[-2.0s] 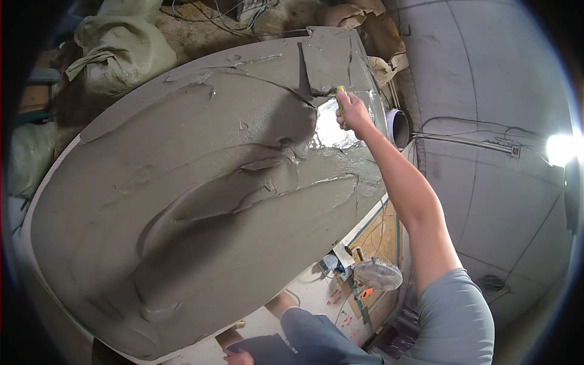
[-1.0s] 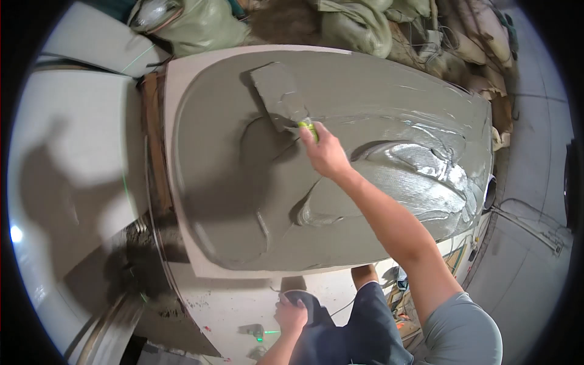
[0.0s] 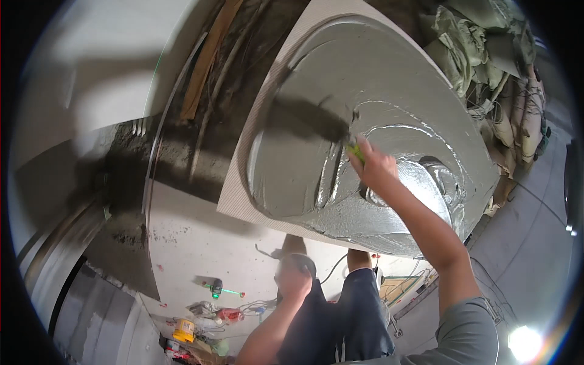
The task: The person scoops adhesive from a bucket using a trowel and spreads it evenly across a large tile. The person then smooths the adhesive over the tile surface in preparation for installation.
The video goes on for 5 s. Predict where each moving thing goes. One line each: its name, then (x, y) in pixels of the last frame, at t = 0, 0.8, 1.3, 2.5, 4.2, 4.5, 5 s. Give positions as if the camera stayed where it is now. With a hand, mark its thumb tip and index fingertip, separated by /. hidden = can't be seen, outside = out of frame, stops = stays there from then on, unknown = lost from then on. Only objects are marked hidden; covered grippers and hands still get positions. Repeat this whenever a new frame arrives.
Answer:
rectangular trowel with yellow-green handle: (327, 127) (421, 50) (466, 106) (465, 140) (359, 32) (312, 25) (278, 160)
right hand: (350, 156)/(359, 139) (428, 68)/(430, 72) (466, 123)/(467, 125) (463, 153)/(454, 159) (387, 52)/(397, 62) (326, 36)/(341, 47) (313, 173)/(323, 158)

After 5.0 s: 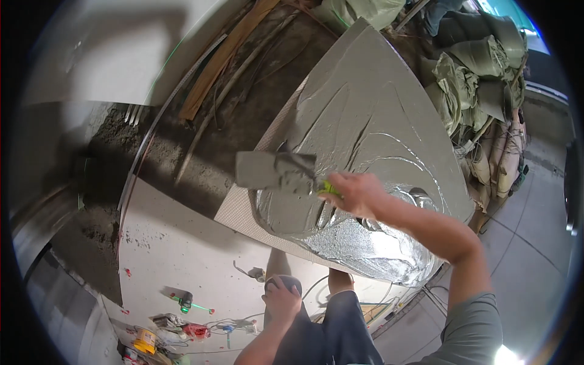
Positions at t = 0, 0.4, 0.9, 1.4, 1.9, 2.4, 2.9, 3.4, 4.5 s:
rectangular trowel with yellow-green handle: (288, 175) (327, 38) (314, 173) (255, 228) (236, 260) (219, 203) (260, 222) (347, 249) (386, 285)
left hand: (294, 288)/(273, 276) (295, 286)/(274, 274) (294, 287)/(275, 274) (296, 289)/(278, 277) (301, 290)/(285, 279) (296, 290)/(278, 278) (291, 290)/(275, 277) (284, 292)/(268, 278) (282, 290)/(269, 277)
right hand: (323, 192)/(332, 179) (350, 59)/(363, 59) (334, 210)/(340, 209) (279, 264)/(292, 257) (269, 287)/(277, 277) (236, 238)/(250, 229) (256, 270)/(269, 264) (330, 277)/(336, 277) (376, 299)/(374, 301)

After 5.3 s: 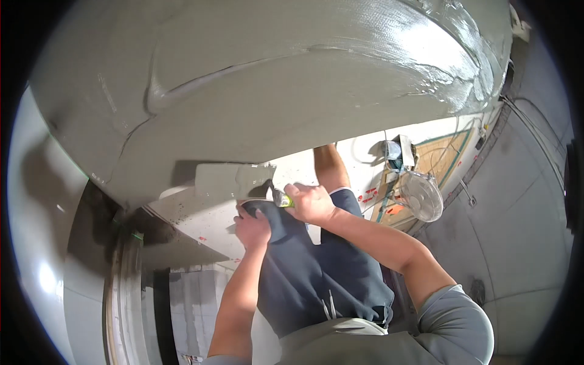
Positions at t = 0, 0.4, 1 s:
rectangular trowel with yellow-green handle: (245, 184) (238, 187) (215, 195)
left hand: (257, 212)/(236, 207) (261, 212)/(240, 207) (271, 215)/(254, 209)
right hand: (288, 205)/(291, 191) (279, 210)/(279, 199) (249, 221)/(251, 205)

